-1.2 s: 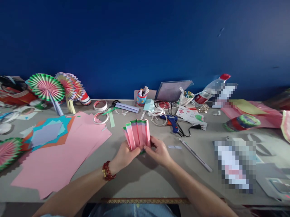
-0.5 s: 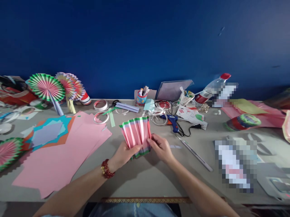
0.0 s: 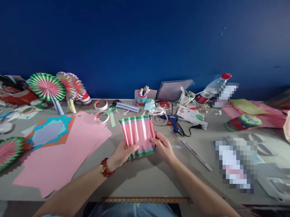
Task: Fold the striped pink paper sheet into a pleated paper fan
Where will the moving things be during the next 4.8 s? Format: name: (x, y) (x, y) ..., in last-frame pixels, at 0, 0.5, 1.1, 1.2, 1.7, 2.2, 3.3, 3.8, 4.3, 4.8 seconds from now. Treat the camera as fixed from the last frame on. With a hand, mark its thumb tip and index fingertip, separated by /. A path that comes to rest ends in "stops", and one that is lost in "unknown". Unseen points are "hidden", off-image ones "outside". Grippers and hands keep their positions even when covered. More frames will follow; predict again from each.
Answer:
pleated pink paper with green striped edges: (139, 137) (137, 137) (138, 137) (138, 138) (138, 140) (138, 143) (133, 141) stops
left hand: (139, 144)/(142, 142) (142, 144)/(143, 140) (142, 143)/(143, 143) (140, 140)/(143, 143) (131, 134)/(138, 140) (140, 144)/(142, 151) (137, 140)/(132, 150) (142, 144)/(135, 152) unknown
right hand: (151, 138)/(153, 142) (147, 141)/(146, 144) (143, 147)/(144, 146) (143, 147)/(144, 145) (143, 148)/(142, 143) (139, 153)/(139, 150) (142, 152)/(145, 154) (145, 150)/(146, 152) (145, 147)/(146, 151) (144, 148)/(148, 153)

